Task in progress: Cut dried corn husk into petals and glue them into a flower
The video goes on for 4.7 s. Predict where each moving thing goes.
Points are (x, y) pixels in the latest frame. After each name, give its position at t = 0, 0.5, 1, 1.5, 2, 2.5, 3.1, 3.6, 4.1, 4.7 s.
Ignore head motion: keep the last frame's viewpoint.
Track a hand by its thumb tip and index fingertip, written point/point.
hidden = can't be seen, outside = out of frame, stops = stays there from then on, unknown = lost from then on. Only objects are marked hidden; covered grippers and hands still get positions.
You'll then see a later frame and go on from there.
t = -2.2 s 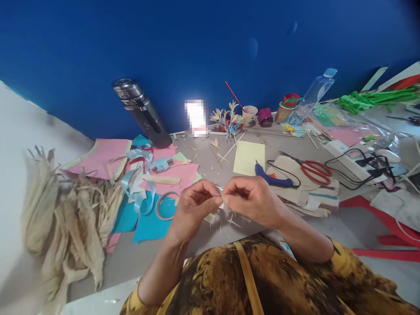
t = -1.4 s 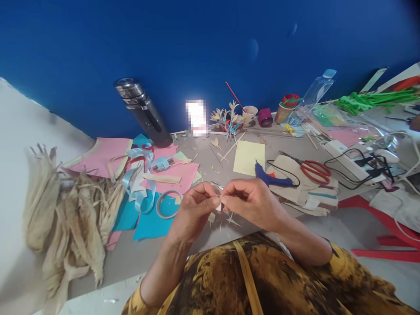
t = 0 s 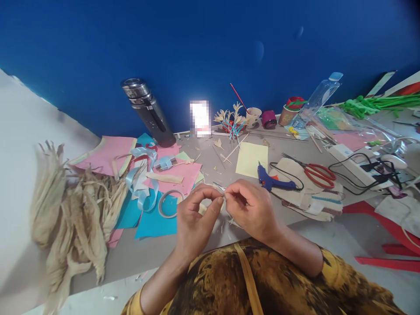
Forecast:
small piece of double-sided tape: (224, 197) (221, 201) (221, 195) (220, 199) (227, 195) (226, 199) (229, 213) (229, 214) (229, 214) (226, 214)
left hand: (221, 198)/(220, 203) (218, 199)/(221, 202) (221, 197)/(222, 203) (217, 198)/(220, 206) (216, 200)/(217, 207) (220, 204)/(225, 204) (227, 210)/(228, 219) (228, 211)/(229, 221) (228, 210)/(228, 221) (225, 212)/(225, 220)
right hand: (229, 195)/(227, 201) (229, 194)/(223, 204) (227, 194)/(225, 201) (227, 196)/(223, 201) (230, 195)/(228, 194) (227, 200)/(229, 199) (229, 211)/(232, 211) (230, 211)/(233, 212) (228, 213)/(231, 212) (225, 213)/(230, 214)

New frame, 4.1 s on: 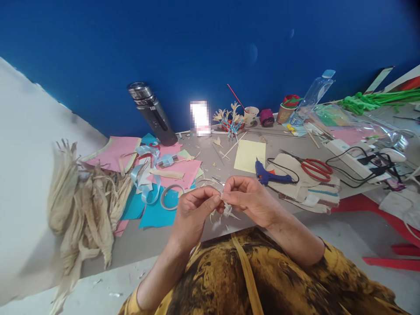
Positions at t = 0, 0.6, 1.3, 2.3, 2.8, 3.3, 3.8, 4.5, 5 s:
small piece of double-sided tape: (222, 199) (220, 199) (220, 197) (220, 199) (220, 200) (218, 200) (217, 197) (214, 193) (216, 197)
left hand: (221, 195)/(222, 205) (219, 198)/(219, 205) (218, 198)/(220, 205) (217, 202)/(219, 209) (216, 202)/(221, 208) (215, 202)/(219, 210) (215, 200)/(216, 208) (209, 190)/(210, 198) (209, 193)/(214, 201)
right hand: (220, 196)/(225, 198) (218, 196)/(224, 199) (218, 195)/(225, 198) (219, 198)/(225, 201) (220, 198)/(226, 201) (219, 200)/(226, 202) (219, 197)/(224, 202) (220, 190)/(215, 196) (224, 193)/(223, 199)

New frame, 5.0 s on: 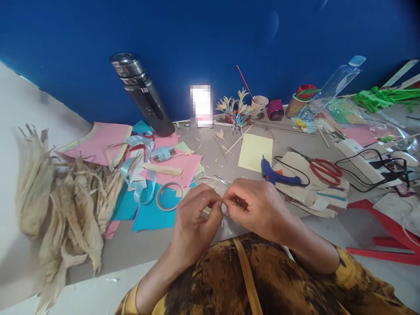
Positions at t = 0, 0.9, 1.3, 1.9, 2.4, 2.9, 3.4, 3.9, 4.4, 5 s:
small piece of double-sided tape: (223, 206) (227, 201) (237, 190) (232, 204) (226, 198) (220, 196) (217, 187) (216, 200) (256, 176) (276, 173)
white tape backing strip: hidden (223, 203) (211, 196) hidden hidden hidden hidden hidden hidden hidden
left hand: (215, 201)/(221, 212) (221, 204)/(222, 214) (203, 196)/(209, 206) (226, 200)/(224, 186) (224, 198)/(217, 190) (219, 194)/(211, 187) (213, 192)/(206, 184) (217, 198)/(207, 188) (221, 148)/(223, 154) unknown
right hand: (232, 201)/(231, 208) (231, 202)/(231, 208) (242, 187)/(244, 192) (242, 197)/(236, 200) (231, 196)/(225, 198) (223, 192)/(221, 196) (223, 181)/(218, 184) (217, 193)/(220, 198) (266, 171)/(261, 179) (284, 167)/(275, 177)

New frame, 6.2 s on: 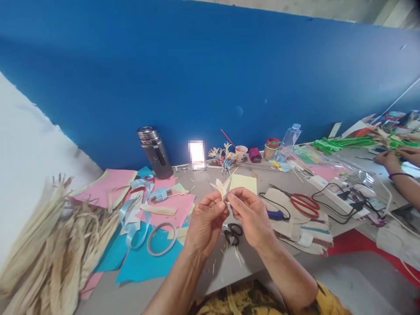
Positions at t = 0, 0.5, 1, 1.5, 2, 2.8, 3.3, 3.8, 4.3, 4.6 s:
corn husk flower: (222, 188) (224, 188) (226, 190) (226, 193) (230, 194) (237, 197) (232, 197) (229, 191) (225, 196) (229, 200)
left hand: (226, 204)/(222, 196) (227, 202)/(223, 199) (224, 199)/(222, 201) (225, 198)/(229, 196) (232, 209)/(240, 196) (231, 202)/(232, 203) (231, 205)/(230, 214) (231, 203)/(227, 208) (235, 205)/(223, 201) (232, 208)/(226, 210)
right hand: (228, 195)/(229, 201) (231, 194)/(231, 201) (229, 196)/(228, 200) (230, 198)/(225, 194) (235, 194)/(236, 197) (237, 198)/(239, 207) (236, 204)/(235, 211) (238, 205)/(227, 202) (235, 211)/(227, 206) (235, 213)/(227, 214)

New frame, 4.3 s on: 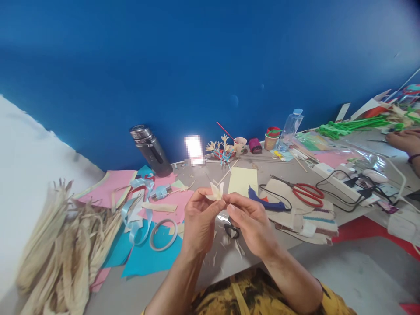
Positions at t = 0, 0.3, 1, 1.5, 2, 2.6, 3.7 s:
corn husk flower: (217, 192) (221, 196) (212, 207) (211, 210) (213, 210) (218, 218) (209, 195)
left hand: (227, 201)/(217, 197) (225, 204)/(219, 206) (219, 207)/(214, 210) (222, 212)/(213, 216) (219, 210)/(215, 216) (228, 226)/(223, 204) (219, 200)/(217, 200)
right hand: (228, 207)/(220, 202) (228, 209)/(221, 210) (222, 212)/(217, 208) (218, 213)/(215, 212) (219, 214)/(217, 214) (223, 219)/(222, 222) (225, 206)/(222, 212)

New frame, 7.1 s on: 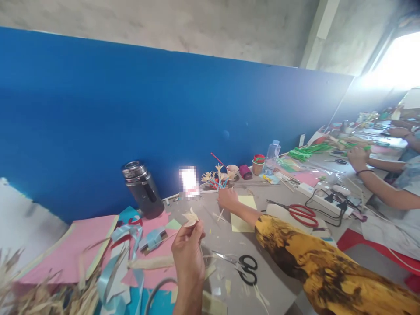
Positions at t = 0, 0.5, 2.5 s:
corn husk flower: (191, 218) (191, 221) (198, 231)
left hand: (201, 221)/(196, 224) (204, 223)/(201, 228) (194, 238)/(188, 231)
right hand: (216, 199)/(219, 194) (225, 218)/(223, 222) unknown

